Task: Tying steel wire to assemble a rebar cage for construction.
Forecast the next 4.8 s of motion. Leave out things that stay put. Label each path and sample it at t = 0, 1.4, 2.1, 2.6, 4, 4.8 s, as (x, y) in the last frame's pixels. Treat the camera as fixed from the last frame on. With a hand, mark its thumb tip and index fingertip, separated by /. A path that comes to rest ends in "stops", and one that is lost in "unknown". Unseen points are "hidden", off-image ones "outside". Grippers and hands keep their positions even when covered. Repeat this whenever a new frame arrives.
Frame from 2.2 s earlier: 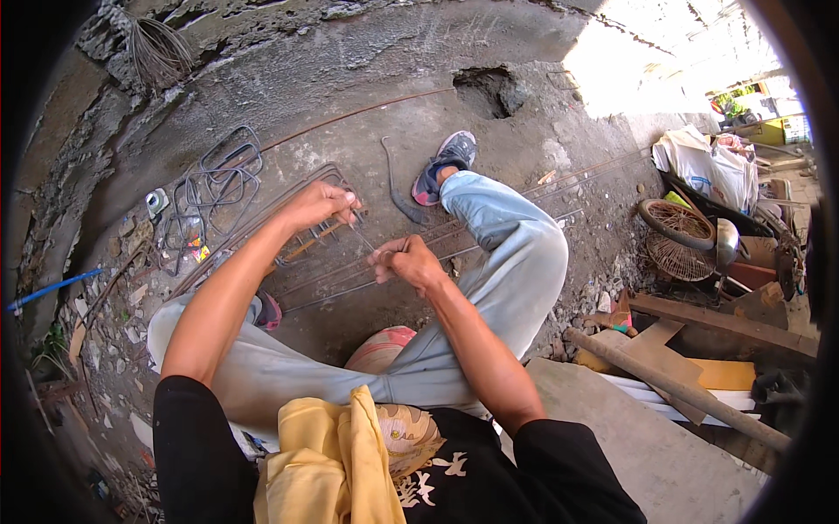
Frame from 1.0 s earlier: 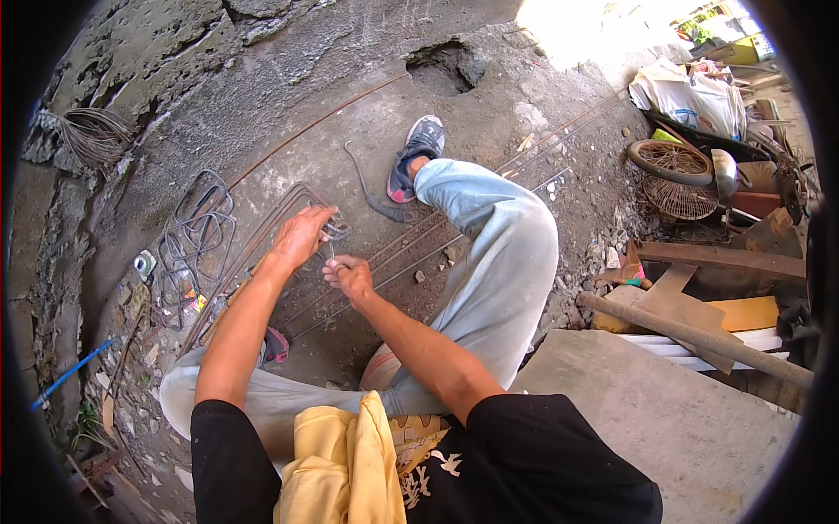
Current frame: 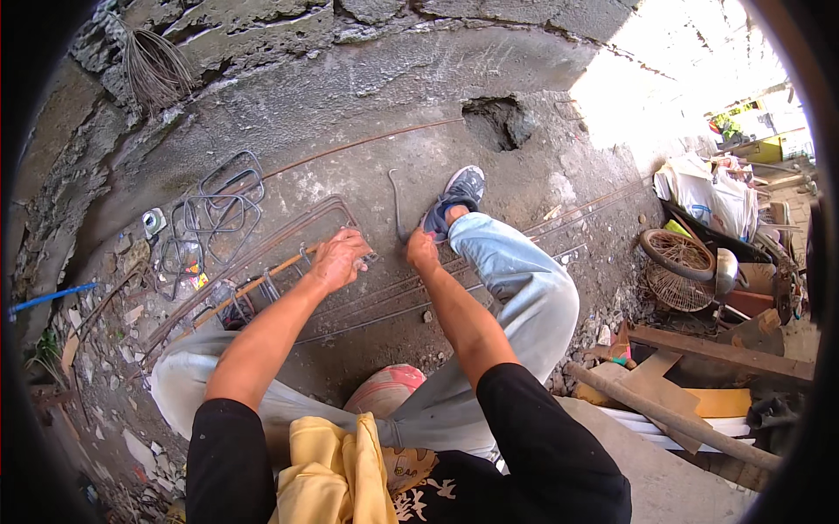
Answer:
rebar cage with stirrups: (256, 275) (252, 283) (234, 295) (248, 285) (258, 296) (264, 298)
hooked steel tying tool: (399, 225) (433, 277) (430, 292) (429, 260) (423, 261) (437, 244)
right hand: (412, 239)/(416, 235) (435, 282)/(441, 288) (434, 308)/(442, 312) (440, 270)/(439, 256) (444, 264)/(435, 248) (477, 251)/(477, 244)

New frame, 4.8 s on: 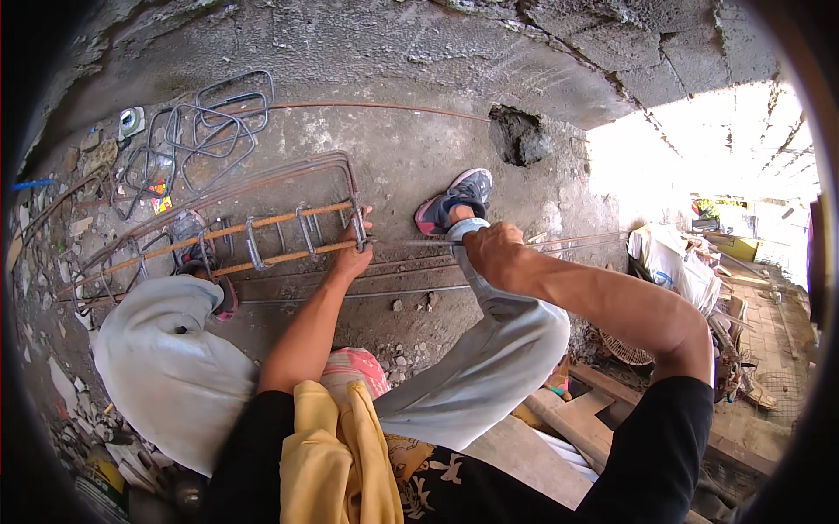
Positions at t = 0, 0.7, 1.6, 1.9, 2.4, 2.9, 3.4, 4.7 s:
rebar cage with stirrups: (239, 238) (241, 230) (225, 240) (227, 231) (224, 236) (229, 233) (223, 236) (207, 224)
hooked steel tying tool: (448, 242) (420, 216) (440, 199) (451, 234) (486, 204) (481, 197) (398, 232) (400, 241)
left hand: (365, 243)/(369, 211) (363, 240)/(361, 214) (371, 241)/(343, 211) (377, 235)/(341, 203) (379, 242)/(342, 216) (364, 246)/(339, 215) (362, 246)/(337, 218) (320, 228)/(314, 177)
right hand: (489, 264)/(490, 256) (424, 225)/(432, 202) (454, 191)/(470, 190) (467, 228)/(483, 237) (496, 212)/(483, 236) (455, 218)/(450, 228) (395, 270)/(407, 261) (399, 245)/(415, 247)

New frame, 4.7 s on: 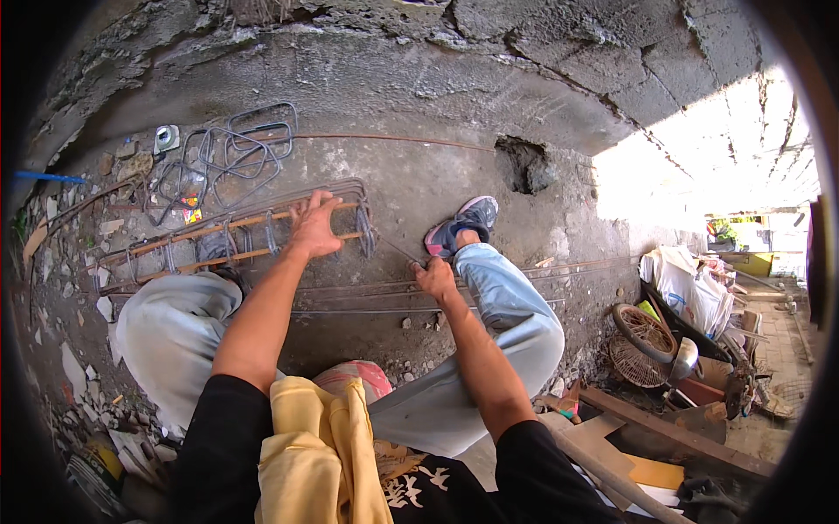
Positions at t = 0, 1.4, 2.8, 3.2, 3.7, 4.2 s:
rebar cage with stirrups: (243, 233) (239, 242) (231, 242) (239, 234) (247, 230) (259, 226)
hooked steel tying tool: (416, 262) (405, 274) (413, 245) (422, 245) (420, 247) (430, 233)
left hand: (342, 245)/(339, 200) (345, 255)/(334, 208) (283, 249)/(262, 223) (313, 240)/(302, 239) (203, 225)/(187, 221) (200, 222)/(203, 221)
right hand: (414, 265)/(429, 268) (405, 283)/(419, 291) (414, 257)/(426, 260) (420, 253)/(431, 259) (414, 254)/(424, 258) (437, 241)/(452, 241)

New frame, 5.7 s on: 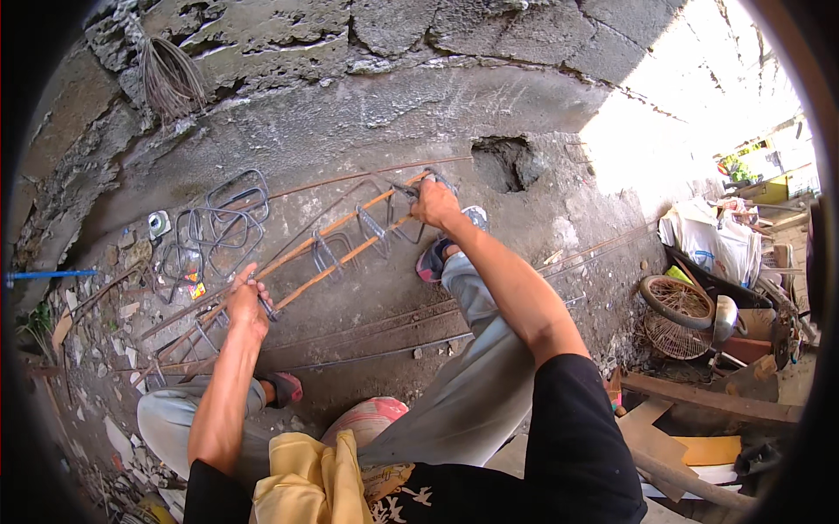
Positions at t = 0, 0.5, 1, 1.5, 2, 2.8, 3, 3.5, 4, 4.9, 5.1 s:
rebar cage with stirrups: (302, 262) (303, 274) (318, 233) (305, 236) (278, 256) (308, 254) (302, 265) (304, 269) (300, 261) (316, 255) (310, 257)
hooked steel tying tool: (417, 194) (439, 145) (359, 200) (353, 196) (334, 188) (382, 176) (363, 187) (373, 184) (373, 174) (361, 186) (351, 193)
left hand: (255, 280)/(255, 262) (324, 238)/(324, 225) (304, 227)/(302, 216) (245, 312)/(237, 298) (216, 347)/(201, 347) (242, 328)/(225, 321) (241, 342)/(222, 335) (242, 358)/(254, 345) (225, 348)/(240, 320) (187, 199)/(192, 196) (133, 43)/(129, 41)
right hand: (419, 203)/(423, 193) (428, 154)/(434, 150) (360, 219)/(366, 209) (356, 211)/(359, 204) (349, 209)/(352, 201) (383, 200)/(391, 190) (369, 205)/(381, 196) (376, 204)/(389, 196) (377, 198)/(390, 188) (364, 207)/(377, 197) (357, 211)/(364, 202)

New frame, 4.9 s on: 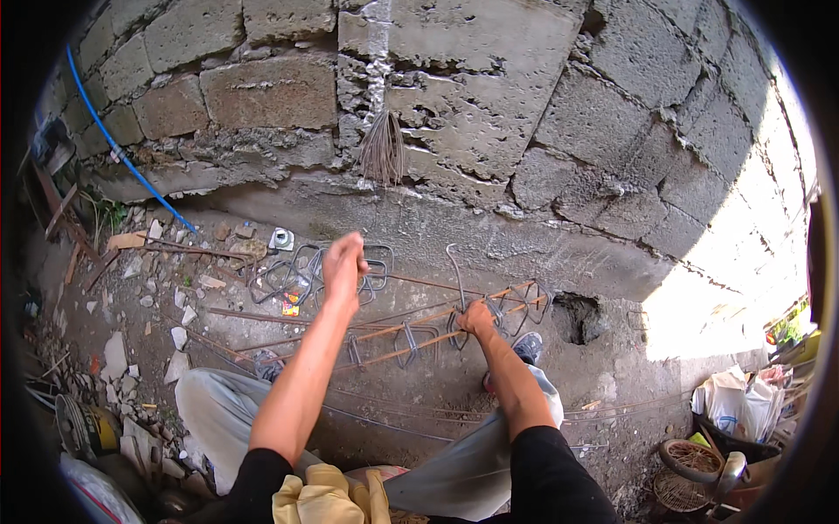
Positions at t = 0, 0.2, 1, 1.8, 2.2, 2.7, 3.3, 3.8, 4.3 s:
rebar cage with stirrups: (400, 338) (395, 337) (379, 345) (403, 336) (405, 342) (402, 342) (402, 342) (397, 348) (404, 344)
hooked steel tying tool: (463, 299) (454, 301) (460, 295) (463, 293) (467, 311) (456, 313) (465, 362) (426, 381) (365, 401)
folded steel tie wire: hidden hidden hidden (250, 323) (262, 318) (342, 336) (398, 380) (383, 386) (340, 416)
left hand: (356, 242)/(358, 242) (364, 100)/(358, 95) (183, 159)/(195, 168) (234, 310)/(232, 305) (238, 302)/(241, 301) (310, 307)/(313, 308) (374, 364)/(385, 370) (340, 365)/(337, 361) (313, 368)/(297, 369)
right hand: (460, 315)/(471, 312) (453, 316)/(460, 312) (459, 313)/(469, 310) (458, 313)/(468, 310) (464, 322)/(473, 321) (421, 329)/(424, 333) (416, 386)/(413, 388) (402, 410)/(397, 411) (352, 429)/(351, 435)

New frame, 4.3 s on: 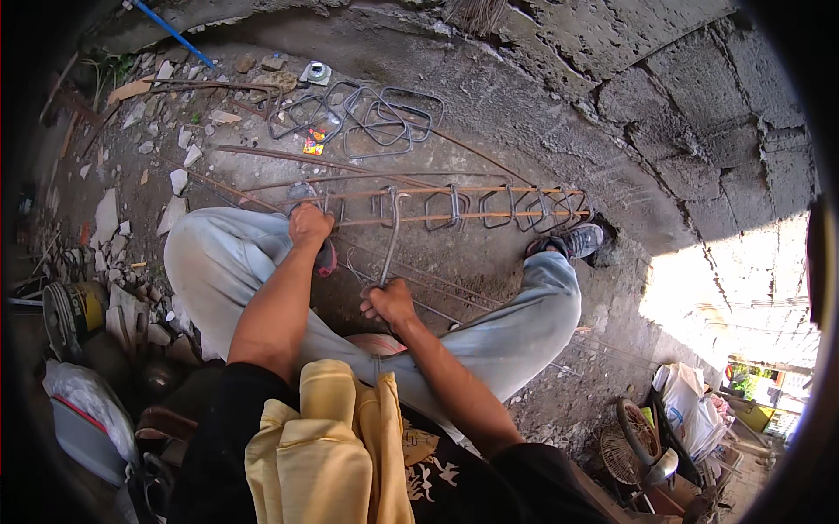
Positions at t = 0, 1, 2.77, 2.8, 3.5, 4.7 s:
rebar cage with stirrups: (426, 206) (410, 204) (408, 217) (391, 216) (423, 201) (411, 204)
hooked steel tying tool: (388, 259) (407, 200) (386, 167) (368, 167) (425, 205) (397, 197)
folded steel tie wire: (357, 272) (391, 205) hidden hidden (402, 202) (384, 200)
left hand: (332, 214)/(312, 214) (323, 213)/(301, 220) (351, 250)/(360, 247) (357, 249)/(358, 249) (325, 215)/(307, 213) (316, 217)/(305, 220)
right hand: (368, 290)/(365, 296) (400, 217)/(406, 212) (400, 185)/(407, 177) (393, 184)/(399, 176) (408, 214)/(411, 218) (390, 210)/(394, 213)

